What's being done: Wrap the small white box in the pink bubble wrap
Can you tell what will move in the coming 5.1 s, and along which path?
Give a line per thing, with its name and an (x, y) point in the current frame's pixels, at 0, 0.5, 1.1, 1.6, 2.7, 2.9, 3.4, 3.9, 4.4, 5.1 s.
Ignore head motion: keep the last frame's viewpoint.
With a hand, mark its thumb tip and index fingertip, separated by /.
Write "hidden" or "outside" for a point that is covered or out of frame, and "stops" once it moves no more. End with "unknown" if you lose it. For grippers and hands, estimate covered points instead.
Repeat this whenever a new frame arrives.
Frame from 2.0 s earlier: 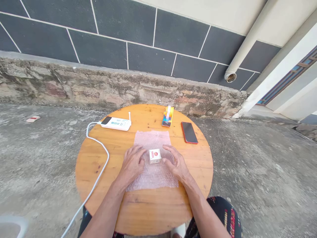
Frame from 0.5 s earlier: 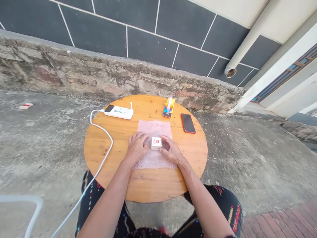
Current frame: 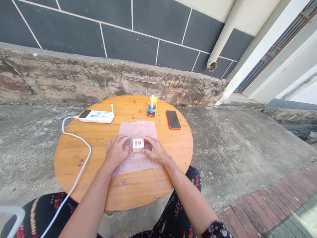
pink bubble wrap sheet: (138, 148) (138, 148) (138, 148) (138, 148) (136, 140) (137, 140) (136, 142) (138, 139) stops
left hand: (126, 146)/(130, 138) (125, 145)/(131, 139) (127, 147)/(134, 137) (128, 149)/(135, 134) (130, 157)/(135, 152) (128, 157)/(133, 157) (127, 160)/(131, 161) (132, 146)/(136, 147) stops
right hand: (144, 151)/(141, 138) (144, 151)/(141, 138) (143, 149)/(141, 137) (144, 147)/(141, 134) (145, 154)/(143, 155) (146, 143)/(144, 139) (140, 150)/(136, 140) (143, 143)/(138, 141) (142, 146)/(138, 144) (149, 144)/(146, 136)

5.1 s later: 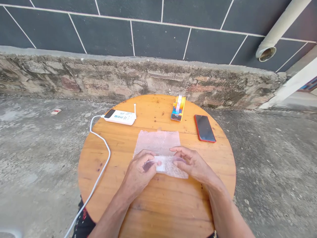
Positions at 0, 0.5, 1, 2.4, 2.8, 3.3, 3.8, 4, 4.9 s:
left hand: (155, 162)/(157, 165) (154, 161)/(156, 158) (153, 161)/(156, 151) (140, 162)/(138, 169) (142, 163)/(137, 158) (143, 162)/(141, 168) (146, 159)/(145, 164) (147, 159)/(149, 161) (147, 159)/(144, 166)
right hand: (174, 164)/(170, 151) (175, 159)/(172, 151) (163, 171)/(159, 169) (161, 169)/(157, 167) stops

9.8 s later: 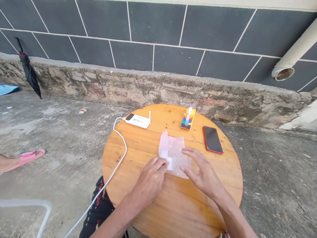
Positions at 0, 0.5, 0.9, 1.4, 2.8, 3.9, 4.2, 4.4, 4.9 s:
pink bubble wrap sheet: (174, 155) (173, 157) (172, 156) (170, 154) (167, 153) (169, 155) stops
left hand: (162, 170)/(171, 168) (160, 171)/(170, 169) (156, 172)/(170, 169) (158, 170)/(170, 171) (157, 171)/(169, 170) (163, 165)/(167, 168) (163, 166)/(166, 170) (163, 166)/(167, 169) (163, 165)/(169, 158)
right hand: (184, 167)/(182, 154) (184, 168)/(182, 166) (178, 164)/(179, 171) (177, 166)/(180, 170) (173, 168)/(170, 156) (192, 136)/(190, 126) (214, 155)/(214, 145) (202, 155)/(196, 151) (178, 151)/(172, 149)

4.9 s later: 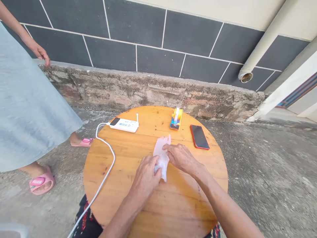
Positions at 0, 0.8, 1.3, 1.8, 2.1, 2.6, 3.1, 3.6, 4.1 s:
small white box with red logo: (160, 168) (160, 167) (160, 167) (161, 169) (159, 170) (161, 175) (161, 201) (160, 195) (158, 196)
pink bubble wrap sheet: (161, 158) (161, 159) (162, 158) (162, 157) (160, 158) (162, 163) (160, 187) (159, 184) (158, 186)
left hand: (156, 169)/(161, 160) (155, 170)/(162, 160) (156, 169)/(163, 164) (156, 169)/(164, 165) (157, 168)/(163, 166) (157, 175)/(164, 172) (153, 215)/(168, 199) (153, 198)/(163, 193) (152, 207)/(158, 184)
right hand: (170, 152)/(164, 151) (164, 153)/(161, 159) (172, 157)/(165, 154) (161, 179)/(160, 160) (161, 180)/(160, 162) (163, 181)/(160, 169) (165, 205)/(161, 194) (162, 211)/(157, 183) (161, 206)/(158, 195)

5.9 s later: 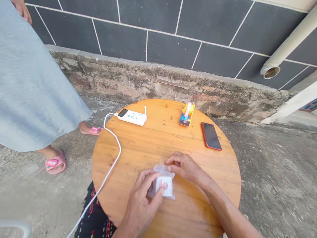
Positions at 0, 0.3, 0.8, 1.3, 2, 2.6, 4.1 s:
right hand: (171, 167)/(167, 166) (169, 169)/(167, 171) (168, 174)/(169, 177) (162, 162)/(168, 171) (165, 166)/(167, 172) (166, 174)/(162, 180) (171, 180)/(163, 182)

